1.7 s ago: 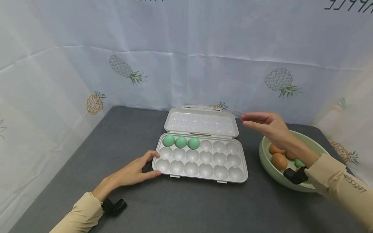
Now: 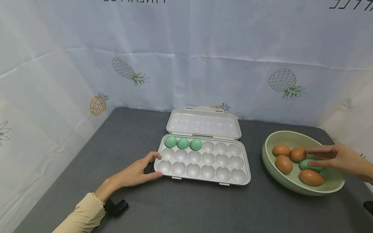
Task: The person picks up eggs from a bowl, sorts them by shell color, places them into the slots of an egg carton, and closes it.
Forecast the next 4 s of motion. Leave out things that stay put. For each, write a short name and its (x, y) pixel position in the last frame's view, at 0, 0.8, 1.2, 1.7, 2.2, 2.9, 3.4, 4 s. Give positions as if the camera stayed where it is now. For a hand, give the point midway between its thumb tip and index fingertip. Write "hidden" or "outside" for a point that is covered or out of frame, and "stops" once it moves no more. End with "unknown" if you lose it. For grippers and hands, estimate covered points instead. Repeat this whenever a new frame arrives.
green egg: (311, 166) (307, 166) (302, 163) (294, 160) (292, 157) (293, 134) (273, 127) (248, 126)
right hand: (310, 158) (308, 169) (300, 165) (291, 162) (292, 155) (292, 134) (273, 125) (247, 123)

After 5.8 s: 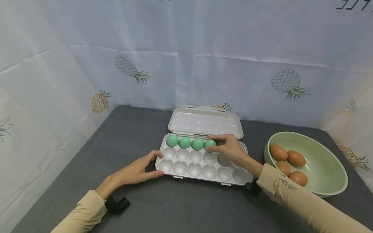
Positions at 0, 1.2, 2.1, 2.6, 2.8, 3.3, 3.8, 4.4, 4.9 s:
right hand: (207, 145) (207, 145) (231, 119) (273, 117) (285, 122) (286, 144) (277, 146) stops

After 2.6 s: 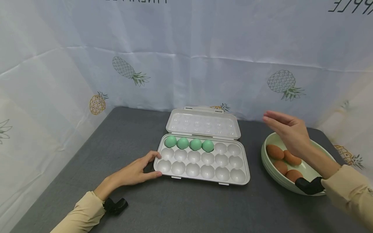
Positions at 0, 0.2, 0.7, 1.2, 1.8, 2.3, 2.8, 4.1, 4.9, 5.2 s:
brown egg: (275, 152) (275, 152) (275, 152) (275, 151) (274, 151) (274, 149) (277, 140) (254, 127) (203, 131) (186, 139)
right hand: (269, 116) (281, 121) (282, 143) (273, 146) (274, 148) (273, 146) (277, 137) (254, 125) (201, 131) (184, 139)

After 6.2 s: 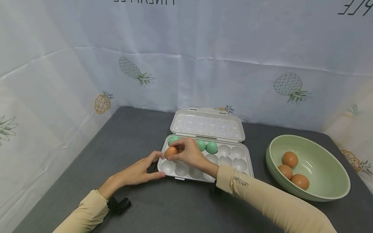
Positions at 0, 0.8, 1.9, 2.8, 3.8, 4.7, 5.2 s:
right hand: (167, 154) (168, 154) (175, 142) (254, 125) (287, 160) (285, 173) (283, 167)

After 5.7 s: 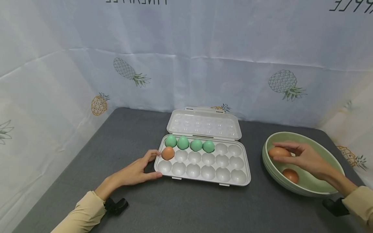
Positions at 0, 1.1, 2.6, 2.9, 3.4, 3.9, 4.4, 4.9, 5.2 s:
brown egg: (279, 153) (276, 137) (229, 133) (215, 137) (198, 147) (185, 151) (181, 154) stops
right hand: (277, 152) (277, 134) (227, 132) (212, 138) (195, 147) (182, 151) (179, 155) stops

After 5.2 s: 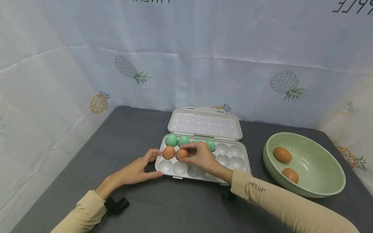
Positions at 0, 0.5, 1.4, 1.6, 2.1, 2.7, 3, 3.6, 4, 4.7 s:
right hand: (179, 155) (180, 154) (213, 137) (230, 136) (263, 141) (286, 150) (287, 148) (280, 150) (280, 151) (283, 146)

